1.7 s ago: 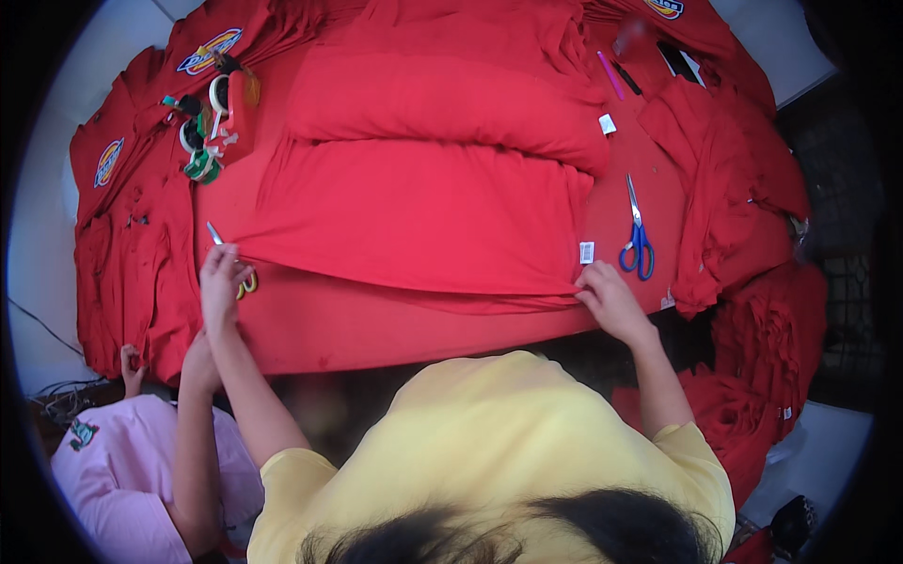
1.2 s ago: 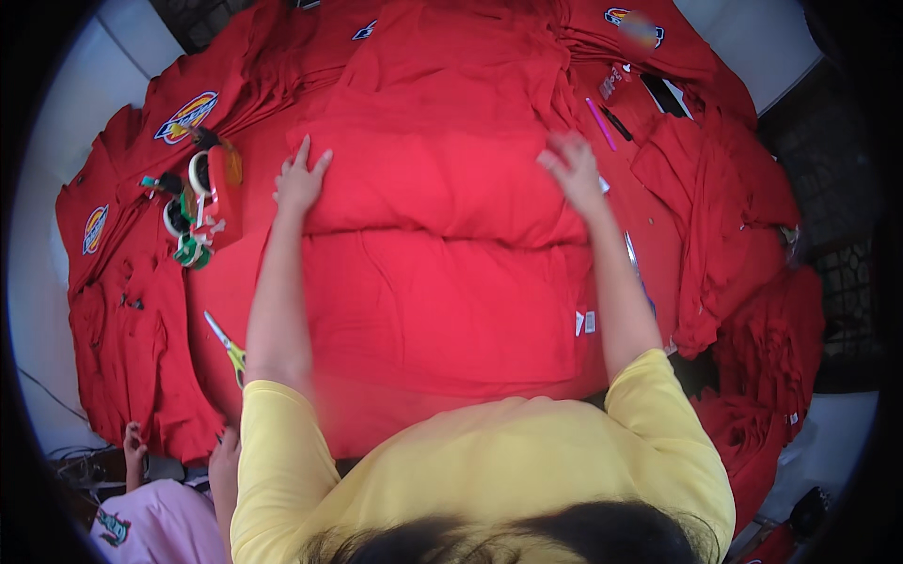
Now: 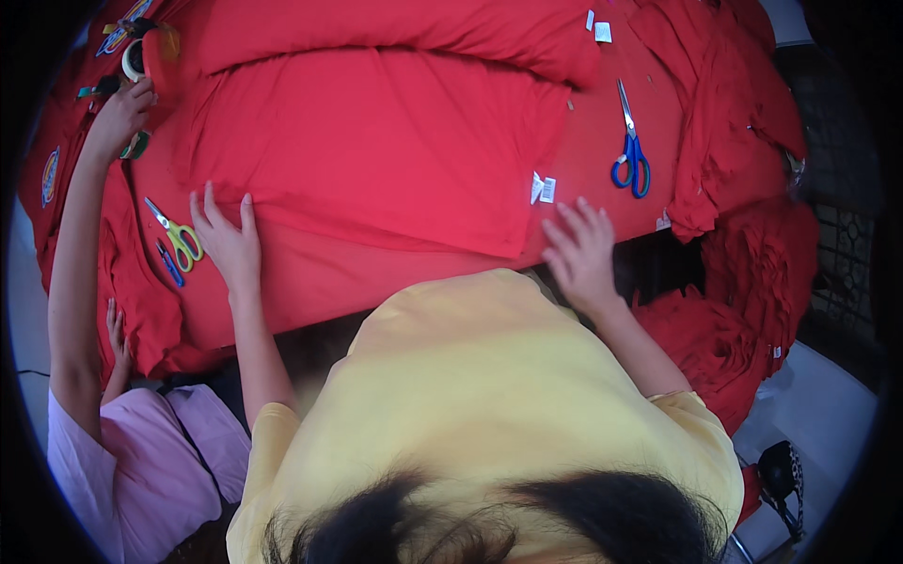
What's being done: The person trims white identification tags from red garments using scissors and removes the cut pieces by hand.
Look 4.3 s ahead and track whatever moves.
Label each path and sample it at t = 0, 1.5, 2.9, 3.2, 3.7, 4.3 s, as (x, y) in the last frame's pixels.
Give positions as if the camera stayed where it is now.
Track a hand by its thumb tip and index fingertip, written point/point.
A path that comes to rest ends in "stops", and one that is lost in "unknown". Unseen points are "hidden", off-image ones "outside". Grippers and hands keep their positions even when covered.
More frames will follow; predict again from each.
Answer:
blue-handled scissors: (629, 145) (453, 186) (455, 195) (453, 191) (469, 151) (506, 164)
left hand: (246, 194)/(218, 186) (374, 150)/(378, 132) (408, 178)/(383, 137) (406, 187)/(385, 147) (464, 215)/(465, 207) (316, 187)/(328, 172)
right hand: (552, 251)/(551, 217) (485, 229)/(479, 176) (494, 226)/(473, 181) (495, 225)/(470, 182) (493, 204)/(484, 152) (522, 202)/(514, 161)

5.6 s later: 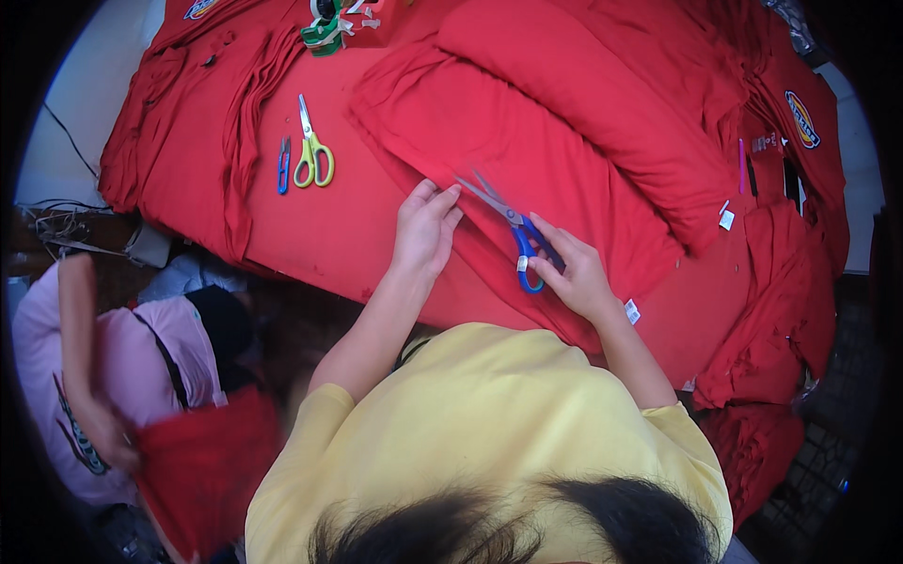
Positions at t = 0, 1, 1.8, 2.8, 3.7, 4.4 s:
blue-handled scissors: (515, 226) (497, 200) (483, 173) (463, 146) (442, 128) (449, 127)
red T-shirt with white tag: (515, 190) (515, 176) stops
left hand: (454, 189)/(452, 170) (462, 187)/(447, 149) (429, 146)/(416, 117) (419, 131)/(413, 101) (407, 119)/(401, 93) (415, 124)/(411, 100)
right hand: (534, 261)/(536, 216) (519, 235)/(514, 193) (507, 211)/(498, 174) (487, 184)/(481, 154) (465, 166)/(461, 131) (475, 157)/(464, 129)

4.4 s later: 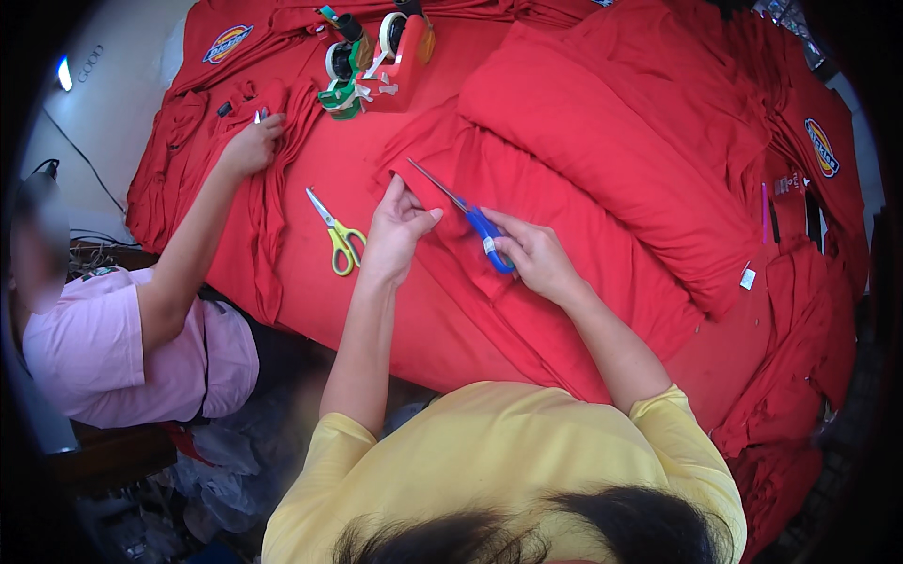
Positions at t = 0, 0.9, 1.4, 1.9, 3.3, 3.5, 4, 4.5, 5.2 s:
blue-handled scissors: (471, 216) (476, 214) (480, 224) (478, 221) (710, 374) (709, 385) (709, 385) (709, 369) (713, 378)
red T-shirt with white tag: (536, 247) (537, 247) (537, 247) (536, 247) (540, 268) (540, 268) (543, 272) (548, 283) (550, 277)
left hand: (438, 207)/(432, 179) (424, 185)/(427, 173) (423, 186)/(422, 166) (433, 190)/(427, 165) (359, 370)/(354, 364) (350, 347)/(341, 339) (374, 136)/(366, 132) (528, 333)/(540, 294) (519, 309)/(501, 311)
right hand: (498, 240)/(487, 209) (501, 245)/(496, 206) (502, 259)/(499, 214) (503, 246)/(489, 218) (707, 392)/(721, 380) (612, 423)/(623, 401) (624, 409)/(617, 397) (716, 369)/(725, 356) (705, 397)/(716, 384)

